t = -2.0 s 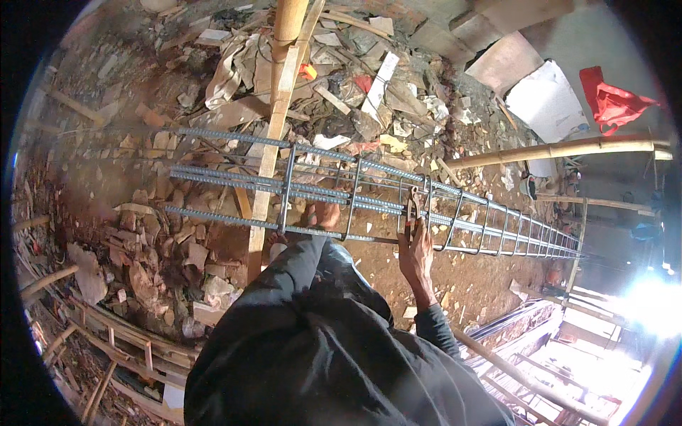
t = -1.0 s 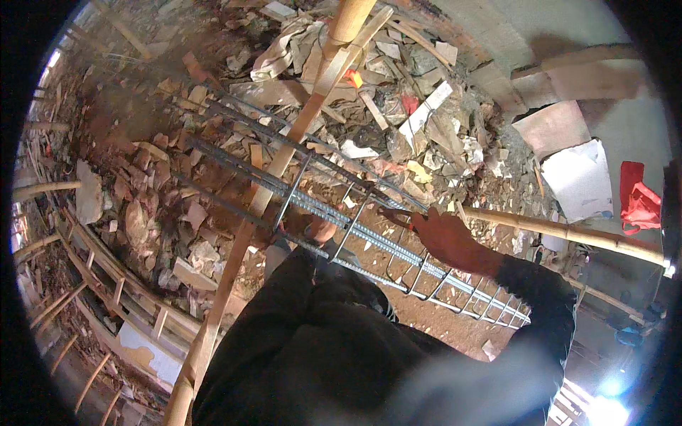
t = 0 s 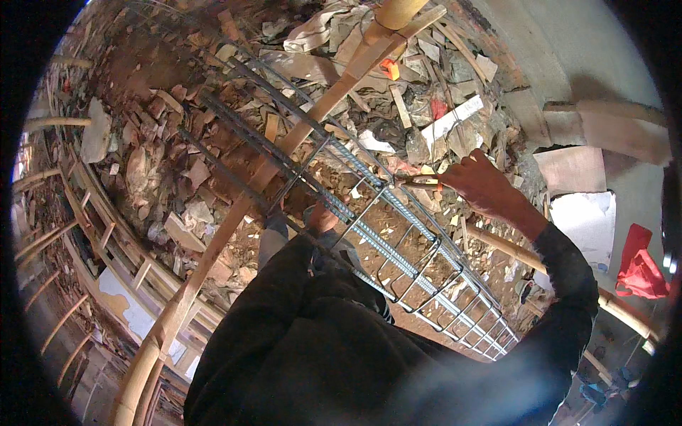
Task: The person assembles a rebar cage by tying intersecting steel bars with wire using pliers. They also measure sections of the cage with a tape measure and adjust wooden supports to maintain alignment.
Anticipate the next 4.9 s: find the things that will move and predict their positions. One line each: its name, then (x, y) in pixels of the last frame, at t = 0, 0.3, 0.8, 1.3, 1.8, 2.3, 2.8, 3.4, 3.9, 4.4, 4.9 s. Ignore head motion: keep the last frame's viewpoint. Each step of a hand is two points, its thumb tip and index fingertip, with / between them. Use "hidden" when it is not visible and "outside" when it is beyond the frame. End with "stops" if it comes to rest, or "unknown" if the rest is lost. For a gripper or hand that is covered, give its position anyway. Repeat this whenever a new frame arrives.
steel pliers with orange-banded handles: (423, 182) (423, 182) (446, 174) (569, 215) (422, 118) (305, 89) (341, 104) (342, 107) (374, 120) (448, 183) (428, 182)
left hand: (335, 200)/(342, 190) (338, 202)/(341, 192) (343, 205)/(346, 197) (337, 206)/(340, 194) (306, 195)/(304, 189) (297, 194)/(308, 189) (301, 197)/(307, 191) (294, 195)/(298, 189) (288, 196)/(290, 189) (328, 209)/(332, 194) (364, 202)/(365, 175)
right hand: (459, 187)/(442, 179) (461, 184)/(441, 180) (467, 184)/(458, 175) (564, 219)/(596, 174) (430, 133)/(411, 108) (330, 127)/(322, 104) (357, 130)/(360, 111) (362, 122)/(366, 108) (399, 140)/(389, 121) (476, 187)/(471, 180) (462, 190)/(444, 174)

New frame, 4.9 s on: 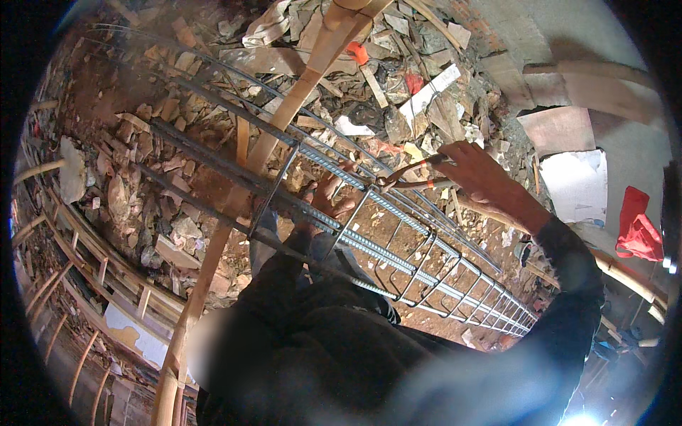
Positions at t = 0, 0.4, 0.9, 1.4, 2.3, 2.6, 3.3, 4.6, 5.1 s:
steel pliers with orange-banded handles: (419, 174) (425, 174) (419, 176) (421, 179) (409, 173) (402, 171) (412, 179) (399, 177) (398, 178)
left hand: (353, 202)/(350, 172) (363, 190)/(366, 178) (363, 184)/(364, 181) (365, 188)/(365, 177) (356, 187)/(361, 179) (350, 185)/(358, 178) (340, 212)/(327, 197) (329, 215)/(329, 204) (338, 203)/(331, 208)
right hand: (456, 177)/(436, 164) (461, 188)/(441, 167) (462, 182)/(439, 163) (456, 203)/(457, 186) (435, 167)/(418, 145) (416, 164)/(411, 150) (447, 198)/(429, 169) (408, 166)/(405, 158) (405, 169)/(404, 161)

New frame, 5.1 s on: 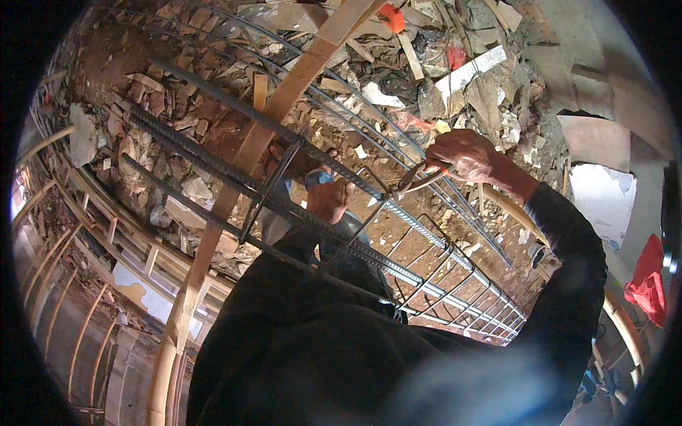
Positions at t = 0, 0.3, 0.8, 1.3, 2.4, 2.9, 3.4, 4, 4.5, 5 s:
steel pliers with orange-banded handles: (424, 176) (443, 188) (441, 184) (428, 170) (436, 200) (437, 186) (447, 192) (439, 177) (443, 184) hidden
left hand: (353, 187)/(346, 189) (349, 184)/(346, 172) (353, 180)/(350, 179) (347, 191)/(343, 174) (346, 191)/(347, 183) (346, 190)/(345, 169) (357, 182)/(349, 186) (347, 181)/(344, 171) (303, 209)/(300, 200) (294, 277)/(321, 271)
right hand: (434, 167)/(434, 156) (444, 198)/(465, 202) (468, 199)/(455, 164) (444, 156)/(439, 145) (463, 236)/(459, 217) (464, 187)/(461, 161) (471, 216)/(487, 213) (473, 171)/(453, 142) (454, 198)/(468, 192) (350, 332)/(355, 327)

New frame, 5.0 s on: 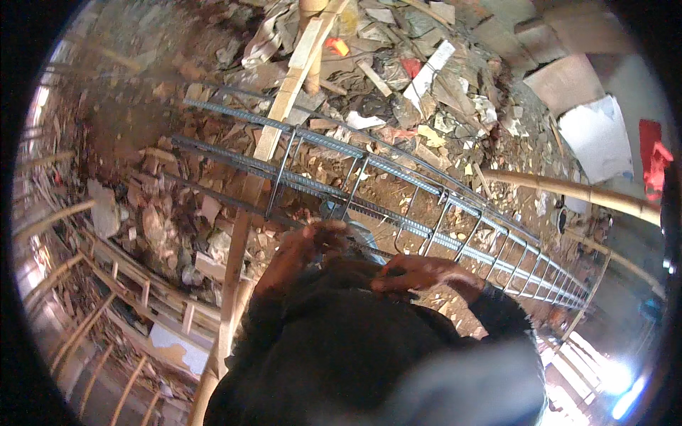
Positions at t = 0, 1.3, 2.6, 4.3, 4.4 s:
steel pliers with orange-banded handles: hidden (387, 244) (300, 239) (333, 237) (333, 237)
short pale wooden block: hidden hidden hidden (367, 101) (377, 143)
left hand: (310, 228)/(335, 229) (265, 233)/(274, 239) (272, 247)/(277, 238) (339, 113)/(353, 95) (352, 154)/(370, 139)
right hand: (375, 285)/(383, 292) (364, 257)/(385, 245) (288, 258)/(276, 241) (427, 294)/(422, 293) (427, 292)/(423, 290)

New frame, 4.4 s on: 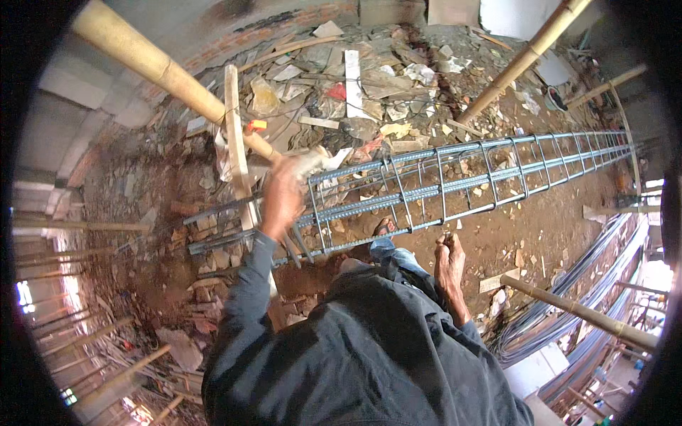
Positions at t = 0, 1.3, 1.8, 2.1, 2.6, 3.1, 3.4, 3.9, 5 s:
short pale wooden block: (308, 163) (361, 239) (361, 239) (362, 238) (359, 238) (358, 239) (357, 239) (359, 236) (312, 227)
rectangular steel stirrup: (402, 195) (403, 189) (404, 188) (397, 190) (375, 195) stops
left hand: (298, 182)/(301, 164) (357, 250)/(363, 232) (357, 249)/(363, 230) (355, 251)/(363, 231) (354, 251)/(362, 231) (356, 251)/(362, 231) (354, 250)/(362, 231) (353, 244)/(358, 226) (378, 239)/(382, 231)
right hand: (445, 243)/(441, 244) (413, 217)/(420, 210) (413, 217)/(416, 211) (400, 219)/(405, 214) (385, 224)/(388, 220) (385, 223)/(390, 226) (385, 223)/(389, 224) (388, 219)/(395, 211) (386, 252)/(380, 249)

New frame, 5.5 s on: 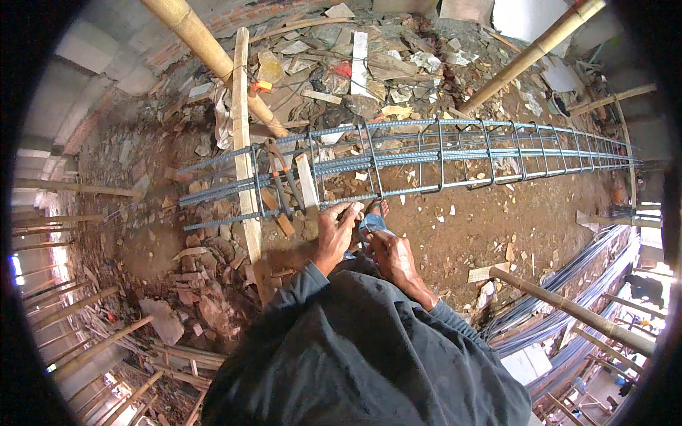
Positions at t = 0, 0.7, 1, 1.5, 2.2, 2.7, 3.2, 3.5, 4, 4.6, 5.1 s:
thin tie wire: (363, 227) (364, 231) (370, 241) (381, 201) (379, 199) (382, 198) (379, 199) (375, 200) (375, 197) (381, 207) hidden
left hand: (358, 206)/(361, 208) (361, 210)/(366, 213) (370, 232)/(373, 235) (369, 198)/(374, 200) (369, 201)/(366, 192) (364, 199)/(375, 200) (377, 201)/(375, 198) (380, 201)/(378, 201) (381, 201)/(379, 199) (373, 207)/(375, 204) (350, 193)/(354, 199)
right hand: (371, 243)/(366, 234) (375, 238)/(370, 249) (370, 243)/(370, 256) (394, 191)/(401, 183) (389, 192)/(391, 188) (391, 199)/(393, 194) (392, 210)/(386, 202) (386, 201)/(385, 190) (377, 192)/(394, 173) (382, 217)/(393, 210) (367, 190)/(368, 175)

